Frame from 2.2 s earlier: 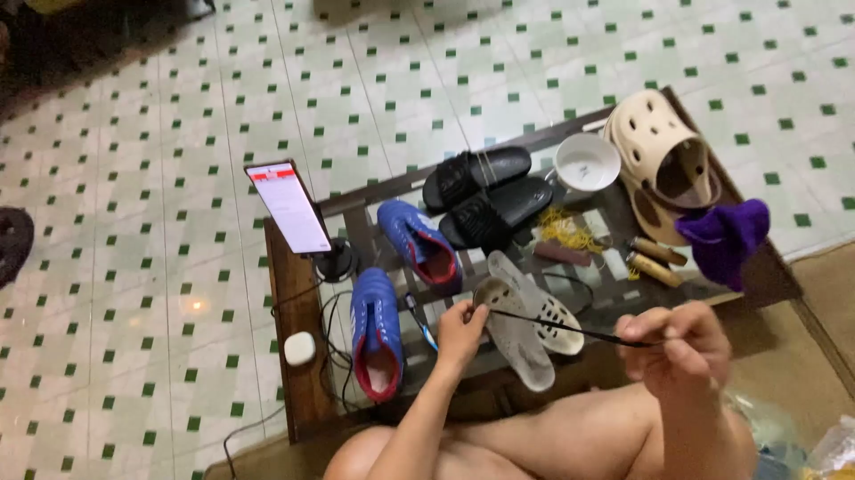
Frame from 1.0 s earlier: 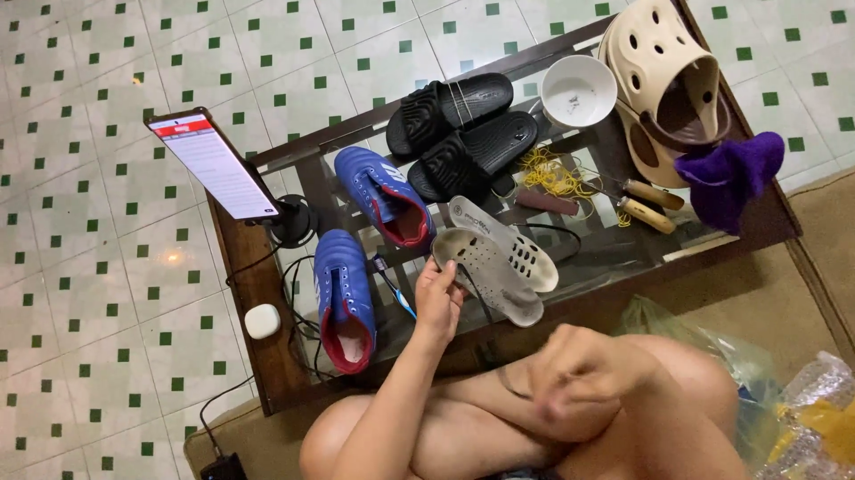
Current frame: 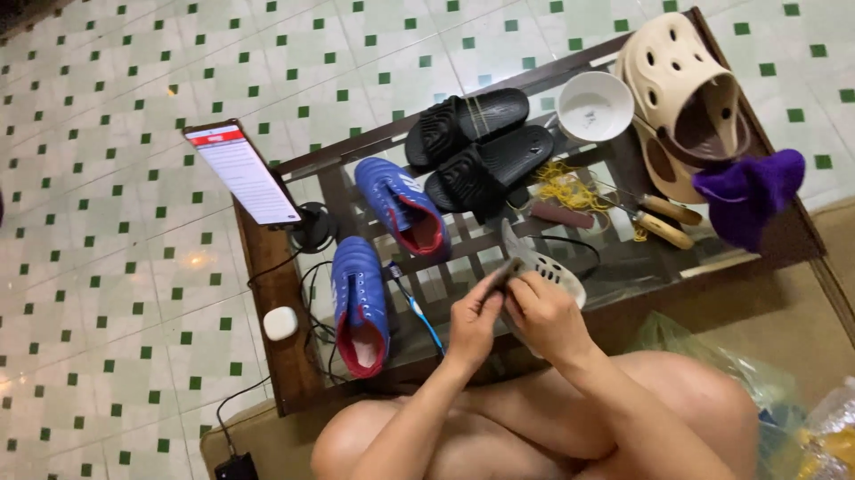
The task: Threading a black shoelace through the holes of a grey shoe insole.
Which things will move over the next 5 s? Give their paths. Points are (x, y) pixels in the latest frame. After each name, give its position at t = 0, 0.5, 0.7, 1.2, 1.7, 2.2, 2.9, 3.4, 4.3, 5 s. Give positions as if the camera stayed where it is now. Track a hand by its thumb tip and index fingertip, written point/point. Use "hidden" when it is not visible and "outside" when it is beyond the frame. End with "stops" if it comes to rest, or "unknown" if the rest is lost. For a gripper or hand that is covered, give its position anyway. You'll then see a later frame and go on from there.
grey perforated insole: (500, 279) (515, 322) (511, 325) (529, 335) (529, 337) (531, 324) (581, 294) (584, 301) (573, 309) (508, 323)
grey insole laced with black: (541, 267) (541, 267) (541, 267) (541, 267) (541, 267) (541, 267) (605, 271) (600, 274) (573, 261) (514, 264)
black shoelace: (512, 283) (517, 325) (512, 328) (532, 339) (527, 333) (525, 304) (504, 285) (508, 290) (507, 293) (539, 315)
left hand: (500, 291)/(506, 269) (498, 297)/(501, 286) (501, 297)/(499, 291) (505, 299)/(505, 302) (506, 298)/(502, 292) (478, 314)/(493, 299) (425, 308)/(429, 295) (432, 310)/(440, 306) (439, 293)/(459, 290) (514, 299)/(512, 315)
right hand: (507, 290)/(510, 287) (512, 299)/(508, 300) (506, 307)/(504, 306) (518, 297)/(507, 280) (523, 294)/(518, 288) (540, 274)/(535, 271) (597, 244)/(597, 240) (596, 242)/(592, 243) (580, 252)/(578, 253) (537, 270)/(531, 266)

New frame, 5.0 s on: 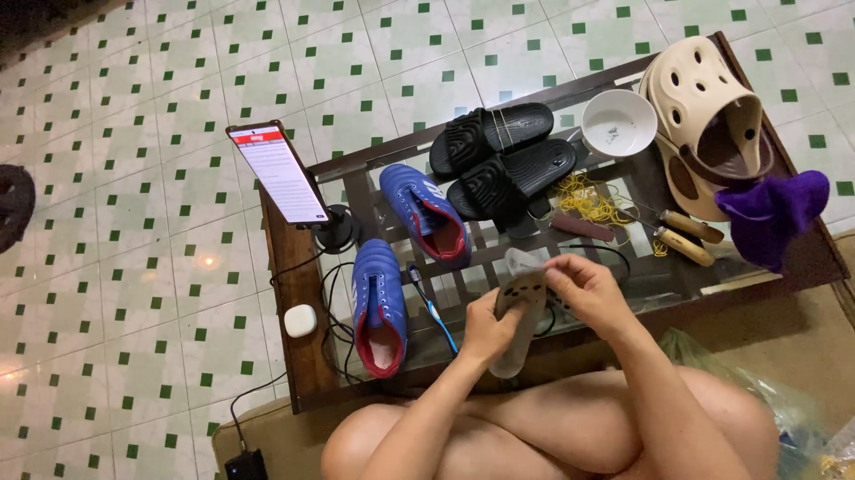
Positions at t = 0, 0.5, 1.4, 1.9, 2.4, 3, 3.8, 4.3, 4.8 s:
grey perforated insole: (518, 324) (518, 328) (520, 326) (516, 329) (500, 328) (507, 317) (515, 321) (513, 316) (516, 314)
grey insole laced with black: (526, 265) (553, 297) (569, 312) (595, 335) (561, 305) (557, 316) (585, 317) (583, 305) (578, 264)
black shoelace: (549, 317) (521, 305) (524, 286) (534, 304) (520, 305) (519, 303) (537, 298) (535, 284) (519, 277)
left hand: (525, 300)/(522, 315) (523, 309)/(525, 317) (509, 296)/(504, 318) (515, 304)/(511, 310) (502, 308)/(492, 314) (504, 306)/(489, 298) (495, 286)/(505, 294) (493, 297)/(499, 296) (511, 305)/(511, 300)
right hand: (548, 272)/(542, 269) (551, 277)/(547, 288) (550, 294)/(553, 295) (558, 319)/(549, 302) (563, 283)/(546, 287) (543, 292)/(535, 285) (543, 302)/(560, 307) (546, 289)/(555, 288) (554, 264)/(568, 258)

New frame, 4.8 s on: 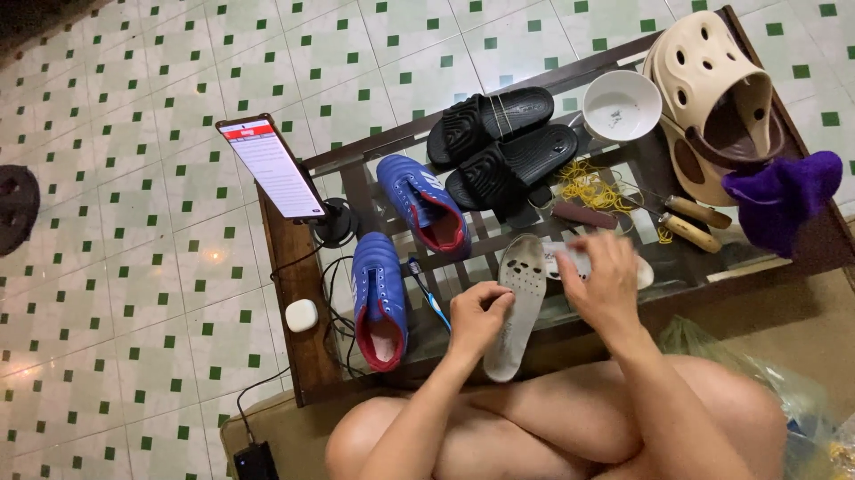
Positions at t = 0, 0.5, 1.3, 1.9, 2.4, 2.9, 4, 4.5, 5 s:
grey perforated insole: (516, 307) (530, 299) (529, 318) (575, 315) (578, 322) (535, 324) (540, 327) (528, 310) (531, 301)
grey insole laced with black: (574, 261) (574, 261) (574, 261) (573, 252) (552, 260) (533, 254) (534, 252) (533, 261) (541, 258)
black shoelace: (518, 269) (525, 263) (510, 282) (513, 290) (507, 303) (512, 293) (511, 297) (510, 290) (504, 301)
left hand: (511, 298)/(511, 293) (516, 298)/(516, 295) (508, 286)/(508, 285) (474, 283)/(477, 280) (436, 357)/(435, 365) (507, 283)/(506, 288) (517, 288)/(511, 305) (502, 297)/(506, 293) (518, 294)/(515, 289)
right hand: (554, 256)/(568, 249) (543, 273)/(539, 273) (528, 282)/(527, 284) (552, 274)/(553, 281) (557, 285)/(556, 295) (527, 284)/(527, 288) (524, 293)/(526, 285) (523, 293)/(517, 287) (530, 295)/(529, 291)

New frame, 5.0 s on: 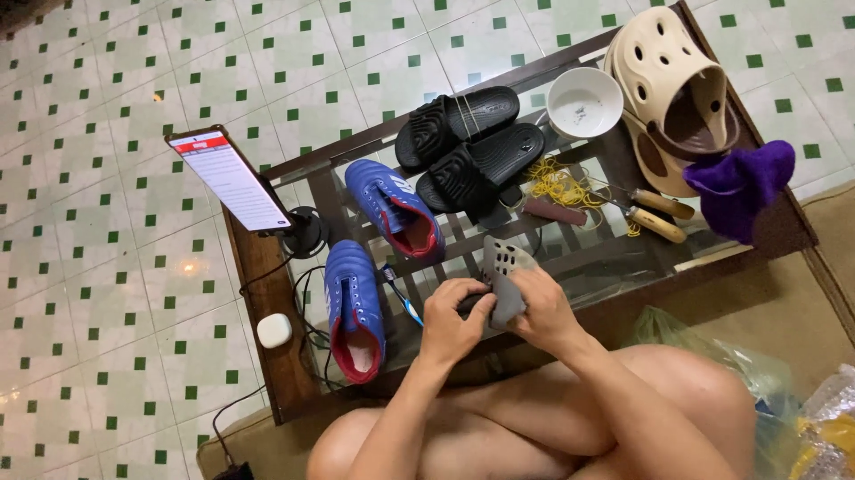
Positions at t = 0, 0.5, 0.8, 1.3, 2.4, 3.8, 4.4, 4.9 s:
grey perforated insole: (502, 300) (478, 292) (491, 289) (497, 287) (473, 282) (482, 295) (505, 319) (514, 318)
black shoelace: (476, 301) (490, 286) (495, 282) (538, 295) (492, 279) (487, 292) (500, 301) (514, 309)
left hand: (489, 294)/(487, 288) (476, 286)/(477, 292) (461, 281)/(462, 289) (456, 276)/(454, 279) (474, 277)/(474, 279) (483, 285)/(477, 276) (489, 288)/(484, 277) (479, 286)/(467, 279)
right hand: (501, 293)/(500, 290) (498, 289)/(501, 292) (521, 287)/(519, 286) (622, 318)/(631, 318) (504, 279)/(498, 266) (496, 284)/(489, 283) (498, 298)/(493, 282) (508, 284)/(505, 284)

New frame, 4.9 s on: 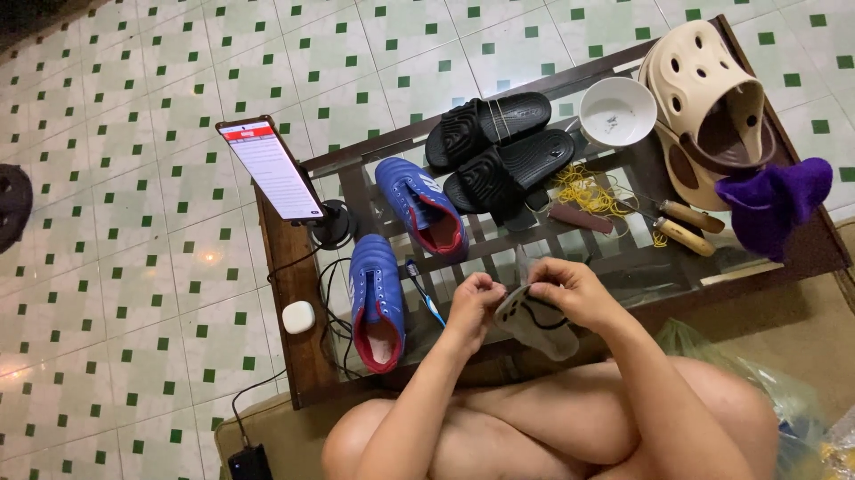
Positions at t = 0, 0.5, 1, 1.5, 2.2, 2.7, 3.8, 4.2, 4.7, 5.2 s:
grey perforated insole: (536, 324) (592, 292) (620, 281) (581, 295) (568, 301) stops
grey insole laced with black: (522, 268) (578, 246) (602, 244) (585, 225) (562, 230) stops
black shoelace: (537, 315) (531, 281) (530, 273) (503, 278) (491, 280) (492, 284) stops
left hand: (502, 290)/(490, 282) (475, 285)/(475, 277) (452, 281)/(451, 273) (460, 268)/(467, 272) (380, 237)/(353, 235) (330, 210)/(281, 194) (330, 212)/(275, 188) (335, 214)/(292, 201) (332, 213)/(281, 190) (333, 215)/(273, 188)
right hand: (532, 290)/(528, 289) (589, 259)/(592, 258) (630, 251)/(624, 242) (586, 249)/(584, 246) (566, 256)/(564, 257) stops

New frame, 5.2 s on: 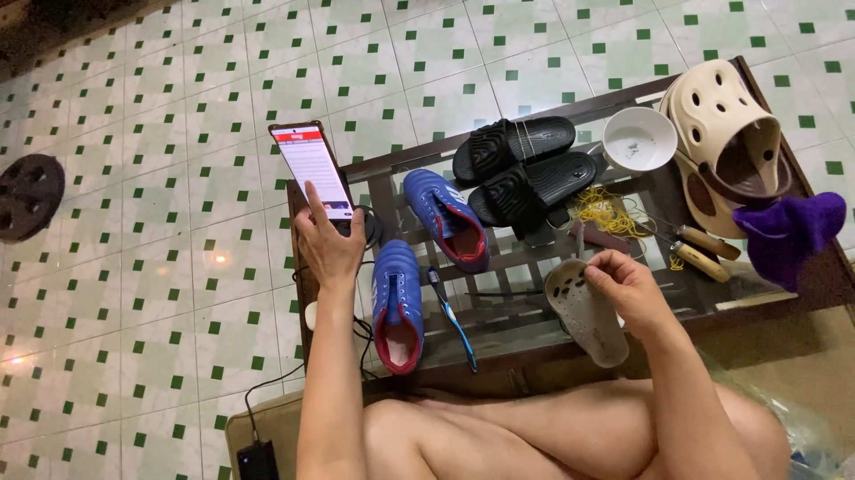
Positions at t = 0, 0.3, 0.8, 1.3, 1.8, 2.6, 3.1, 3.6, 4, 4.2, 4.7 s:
grey perforated insole: (585, 312) (587, 314) (589, 317) (550, 330) (537, 332) (511, 326) (527, 333) (538, 338) (535, 337) (523, 326) (513, 321)
grey insole laced with black: (580, 240) (584, 241) (586, 244) (574, 286) (563, 269) (562, 262) (583, 283) (563, 251) (583, 267) (579, 276) (561, 278)
black shoelace: (512, 293) (514, 295) (531, 293) (498, 296) (525, 288) (550, 297) (560, 306) (588, 279) (568, 286) (559, 294) (560, 316)
left hand: (359, 214)/(306, 183) (359, 213)/(291, 190) (500, 301)/(510, 276) (552, 304)/(546, 305) (535, 286)/(529, 303) (501, 276)/(502, 292) (511, 285)/(513, 299) (519, 290)/(524, 303) (518, 291)/(523, 304) (516, 284)/(519, 295) (504, 280)/(498, 289)
right hand: (588, 270)/(586, 269) (590, 271)/(589, 270) (591, 274)/(589, 275) (567, 290)/(565, 287) (544, 331)/(547, 332) (548, 307)/(558, 317) (556, 301)/(552, 284) (542, 310)/(549, 280) (544, 307)/(536, 297) (549, 306)/(532, 304) (590, 318)/(598, 345)

